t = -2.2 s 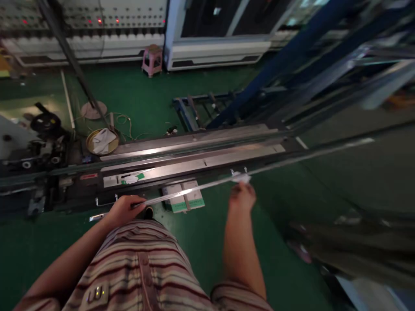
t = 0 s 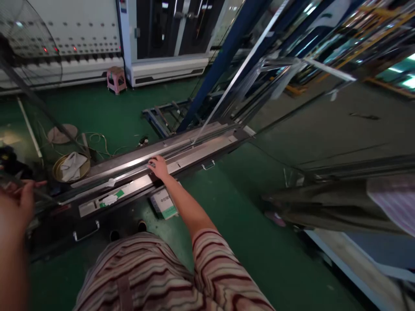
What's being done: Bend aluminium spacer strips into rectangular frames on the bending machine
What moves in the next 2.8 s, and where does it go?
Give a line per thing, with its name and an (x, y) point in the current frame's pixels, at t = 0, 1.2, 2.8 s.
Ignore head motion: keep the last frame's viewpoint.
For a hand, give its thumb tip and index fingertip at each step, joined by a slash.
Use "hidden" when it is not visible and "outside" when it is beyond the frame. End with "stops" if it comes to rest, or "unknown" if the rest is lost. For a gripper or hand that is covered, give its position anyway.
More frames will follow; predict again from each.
aluminium spacer frame: (193, 143) (105, 181) outside
left hand: (33, 189)/outside (12, 196)/outside outside
right hand: (146, 165)/(148, 163) (143, 167)/(151, 167) (20, 201)/(23, 204)

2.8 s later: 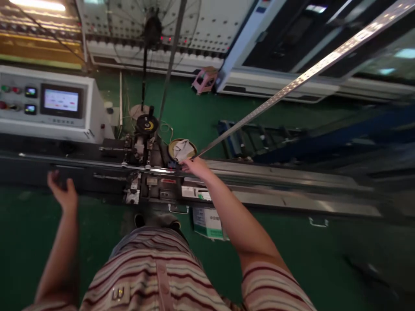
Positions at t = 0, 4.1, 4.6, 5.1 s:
aluminium spacer frame: (156, 171) (208, 172) (161, 172) (109, 169)
right hand: (181, 160)/(179, 164) (265, 168)/(259, 170) (202, 166)/(198, 170) (142, 163)/(139, 167)

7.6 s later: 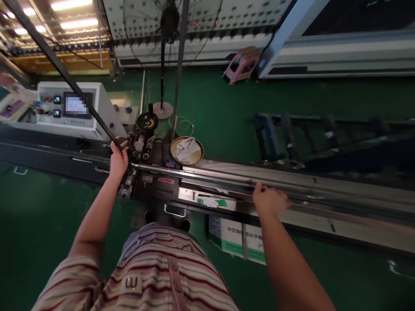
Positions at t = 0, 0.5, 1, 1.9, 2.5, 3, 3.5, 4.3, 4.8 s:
aluminium spacer frame: (198, 176) (176, 168) (144, 165) (86, 160) (211, 171) (362, 217) (258, 192) (162, 171) (213, 172)
right hand: (260, 186)/(262, 191) (246, 180)/(270, 182) (189, 161)/(188, 165) (104, 151)/(102, 154) outside unknown

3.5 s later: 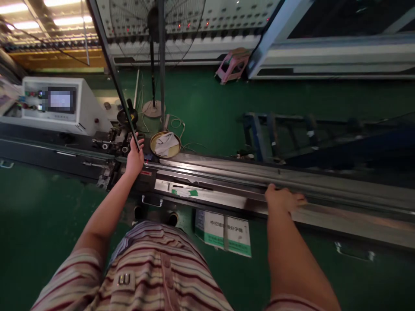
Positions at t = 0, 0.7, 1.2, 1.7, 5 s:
aluminium spacer frame: (211, 177) (132, 160) (183, 163) (146, 162) outside
left hand: (143, 150)/(135, 134) (67, 138)/(56, 127) unknown
right hand: (273, 186)/(285, 193) (181, 167)/(186, 173) (259, 167)/(287, 176) (200, 156)/(195, 160) outside/(61, 303)

